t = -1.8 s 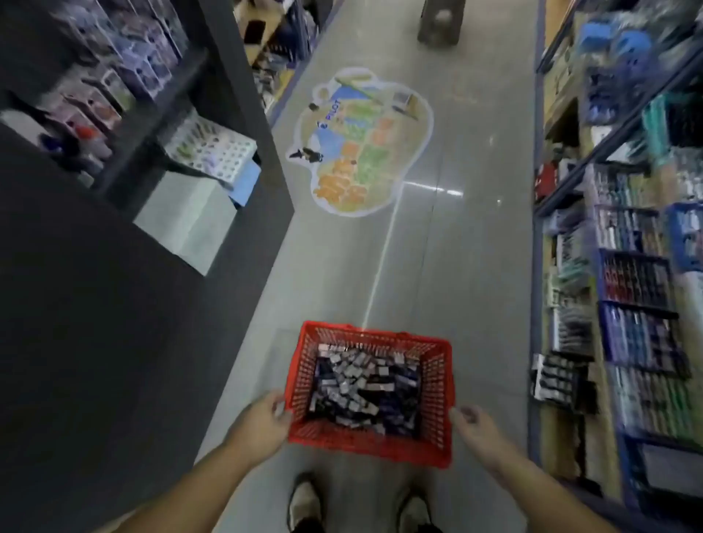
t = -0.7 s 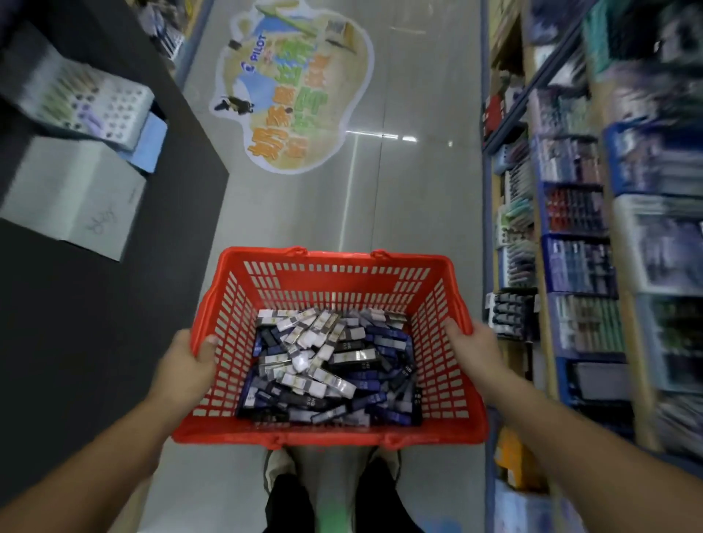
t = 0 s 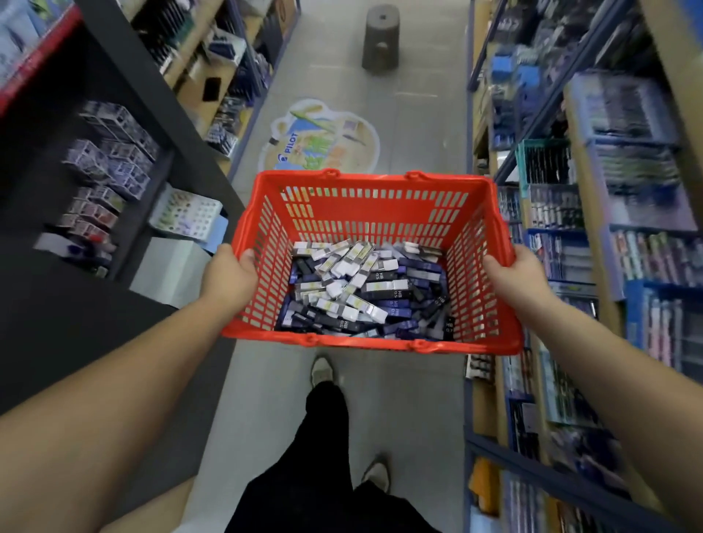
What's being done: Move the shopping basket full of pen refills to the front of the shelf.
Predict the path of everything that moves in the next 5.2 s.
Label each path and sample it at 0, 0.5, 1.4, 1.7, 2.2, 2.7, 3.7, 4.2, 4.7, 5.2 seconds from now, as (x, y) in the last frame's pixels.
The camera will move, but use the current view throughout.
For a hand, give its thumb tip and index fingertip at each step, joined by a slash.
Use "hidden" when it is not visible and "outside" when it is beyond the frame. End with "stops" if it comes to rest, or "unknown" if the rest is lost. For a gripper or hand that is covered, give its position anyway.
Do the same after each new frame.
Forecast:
red shopping basket: (371, 264) (363, 146) outside outside outside outside outside outside outside outside
left hand: (247, 251)/(238, 260) (264, 130)/(255, 143) outside/(295, 12) outside outside outside outside outside outside (299, 17)/(310, 29)
right hand: (486, 253)/(492, 250) (452, 139)/(456, 150) outside outside outside outside outside outside outside outside

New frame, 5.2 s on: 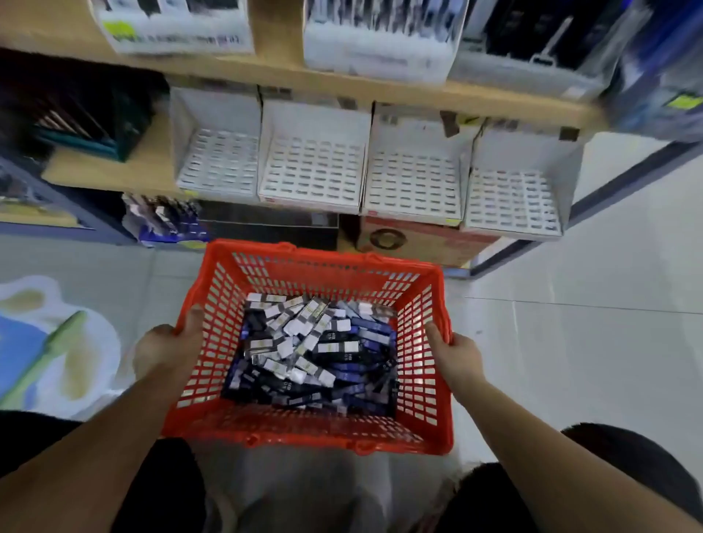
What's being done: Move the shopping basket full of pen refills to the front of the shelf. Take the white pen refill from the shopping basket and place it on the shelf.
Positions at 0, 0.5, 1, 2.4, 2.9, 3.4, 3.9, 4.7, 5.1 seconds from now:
red shopping basket: (319, 346) (302, 360) (280, 377) (280, 362) stops
blue refill case: hidden hidden hidden hidden hidden hidden (264, 313) (258, 305) (247, 309)
left hand: (195, 307)/(181, 350) (201, 335)/(192, 358) (178, 373)/(169, 374) (244, 356)/(244, 348) (275, 359)/(245, 334) (266, 343)/(255, 336) (270, 328)/(269, 316) (273, 313)/(277, 313) (254, 314)/(259, 309)
right hand: (428, 324)/(429, 345) (397, 331)/(401, 345) (371, 341)/(388, 340) (282, 324)/(292, 319) (298, 321)/(297, 327) (300, 330)/(307, 335) (267, 312)/(274, 313) (267, 341)/(279, 328) (274, 332)/(280, 321)

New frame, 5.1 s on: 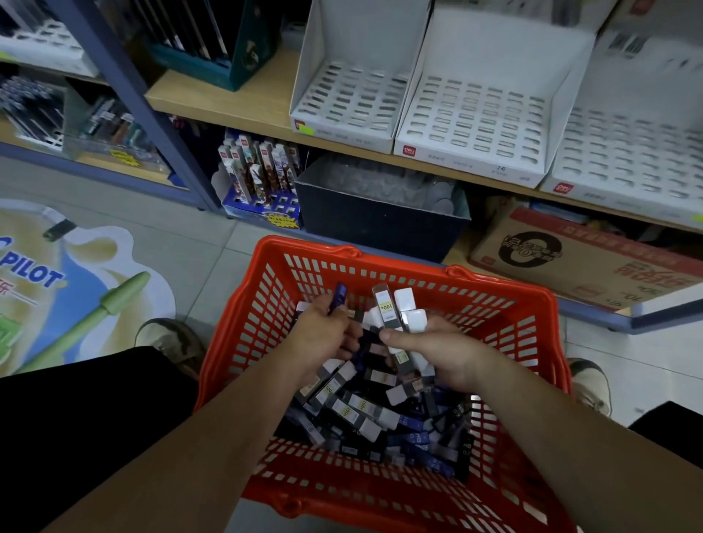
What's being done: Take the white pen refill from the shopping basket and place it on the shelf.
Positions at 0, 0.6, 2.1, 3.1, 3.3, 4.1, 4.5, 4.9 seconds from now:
white-capped refill case: hidden hidden hidden hidden outside outside (439, 12) (397, 13)
white-capped refill case: hidden hidden hidden hidden hidden (390, 49) (333, 63) (316, 77)
white-capped refill case: hidden hidden hidden (348, 23) (331, 40) (347, 34) (307, 47) (289, 65)
blue refill case: (336, 301) (309, 193) (321, 49) hidden hidden (324, 53) (284, 62) (271, 80)
left hand: (344, 309)/(350, 304) (341, 146)/(341, 182) (354, 48)/(344, 70) (394, 107)/(398, 99) (372, 113)/(379, 111) (397, 78)/(389, 77) (334, 82)/(332, 81) (318, 101)/(312, 93)
right hand: (374, 339)/(376, 327) (424, 215)/(422, 189) (410, 36)/(403, 67) outside/(331, 35) (402, 32)/(366, 64) (399, 51)/(387, 62) (415, 42)/(426, 68) (412, 37)/(414, 37)

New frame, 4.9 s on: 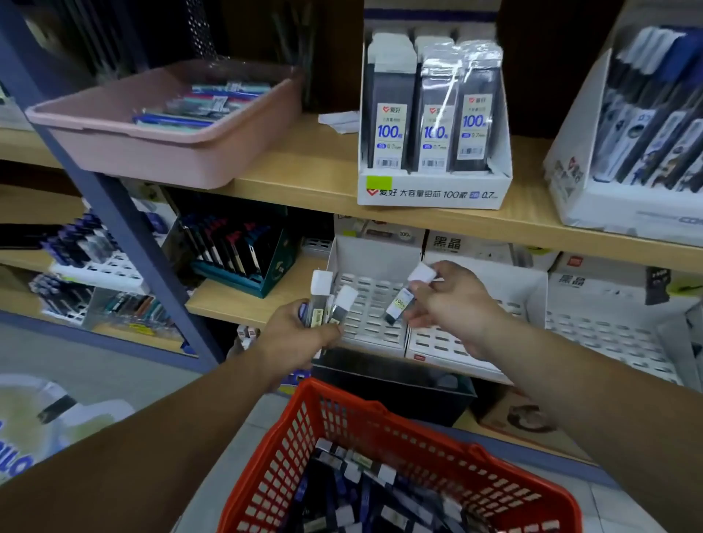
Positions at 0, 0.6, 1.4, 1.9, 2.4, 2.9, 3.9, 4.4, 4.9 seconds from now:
white-capped refill case: (409, 293) (353, 268) (342, 264) (337, 263) stops
white-capped refill case: (339, 309) (316, 299) (318, 306) (314, 302) (346, 290) (366, 267) (342, 267) (338, 262) (338, 262)
white-capped refill case: hidden hidden hidden hidden hidden hidden (316, 309) (332, 299) (344, 295)
white-capped refill case: hidden (301, 302) (308, 314) (305, 308) (320, 308) (304, 308) (307, 317) (314, 306) (309, 307)
white-capped refill case: (319, 301) (289, 297) (297, 304) (292, 301) (305, 287) (289, 292) (294, 298) (295, 285) (288, 287)
blue refill case: (303, 313) (278, 314) (284, 318) (280, 315) (294, 303) (281, 305) (283, 308) (285, 298) hidden
left hand: (342, 328)/(337, 320) (321, 319)/(316, 314) (325, 326)/(321, 318) (322, 322)/(316, 314) (342, 305)/(335, 305) (325, 301)/(321, 310) (325, 312)/(315, 309) (332, 298)/(327, 291) (327, 299)/(323, 295)
right hand: (414, 284)/(415, 280) (354, 263)/(351, 255) (349, 263)/(344, 252) (346, 269)/(344, 243) (348, 265)/(351, 255) (357, 258)/(367, 253) (343, 263)/(344, 253) (335, 276)/(332, 285) (356, 273)/(351, 263)

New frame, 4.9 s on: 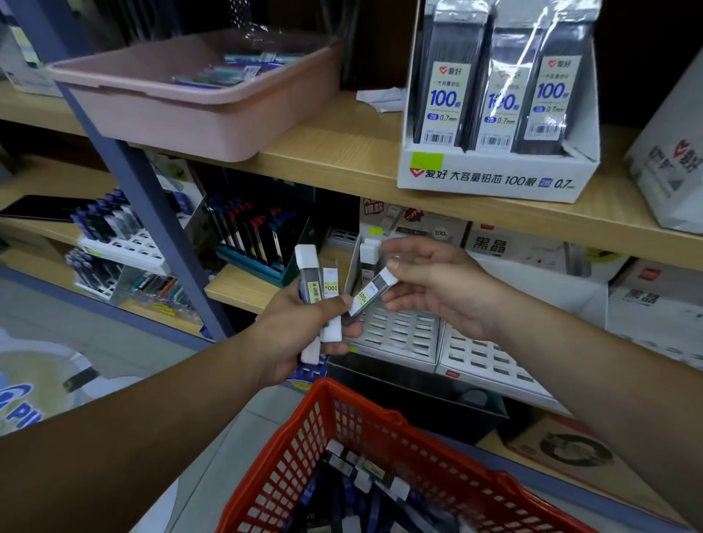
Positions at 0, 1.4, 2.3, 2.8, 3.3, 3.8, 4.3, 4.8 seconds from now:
white-capped refill case: (370, 293) hidden (368, 260) stops
white-capped refill case: (331, 303) (348, 305) (377, 287) (367, 270) hidden hidden hidden hidden
white-capped refill case: (310, 279) (316, 276) (308, 283) (328, 309) (359, 290) (371, 277) (368, 279) (363, 272)
white-capped refill case: (311, 346) (309, 343) (290, 356) (283, 364) (308, 332) (318, 334) (322, 318) (342, 310)
blue refill case: hidden (302, 291) (298, 297) (303, 303) (308, 308) (308, 322) (303, 312) (294, 300)
left hand: (351, 296)/(347, 291) (349, 301)/(346, 285) (345, 305)/(334, 309) (331, 295)/(335, 320) (347, 317)/(347, 300) (335, 306)/(342, 318) (324, 333)/(330, 331) (326, 320)/(329, 317)
right hand: (386, 270)/(380, 258) (354, 266)/(357, 255) (381, 276)/(379, 257) (368, 273)/(365, 263) (361, 273)/(364, 267) (368, 267)/(381, 259) (364, 268)/(372, 260) (358, 273)/(351, 256)

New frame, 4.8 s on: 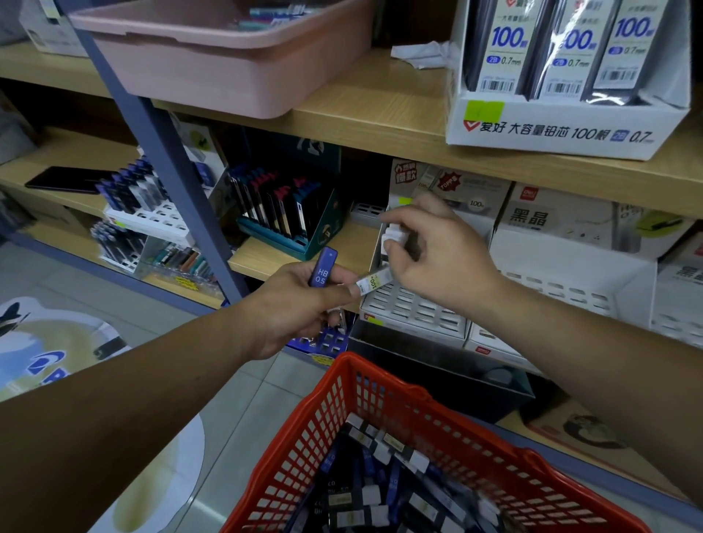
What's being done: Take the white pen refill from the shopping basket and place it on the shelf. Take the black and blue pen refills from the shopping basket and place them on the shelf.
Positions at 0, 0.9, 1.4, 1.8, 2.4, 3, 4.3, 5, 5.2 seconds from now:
white-capped refill case: (371, 282) (392, 258) (386, 261) (380, 261) (380, 261) (380, 261) (380, 261) hidden hidden
blue refill case: (322, 271) (345, 289) (352, 281) (407, 265) (528, 247) (497, 252) (492, 264) hidden hidden
white-capped refill case: hidden hidden hidden hidden hidden hidden (382, 500) (369, 506) (370, 504)
left hand: (355, 291)/(357, 289) (367, 299)/(364, 297) (352, 305)/(349, 292) (403, 292)/(404, 272) (486, 322)/(469, 311) (484, 324)/(469, 308) outside/(392, 506) outside/(382, 506) outside/(382, 516)
right hand: (388, 244)/(381, 226) (393, 257)/(402, 256) (387, 274)/(403, 260) (431, 240)/(434, 251) (543, 251)/(561, 239) (516, 244)/(508, 240) (504, 513)/(516, 517) outside/(443, 485) (446, 523)/(455, 492)

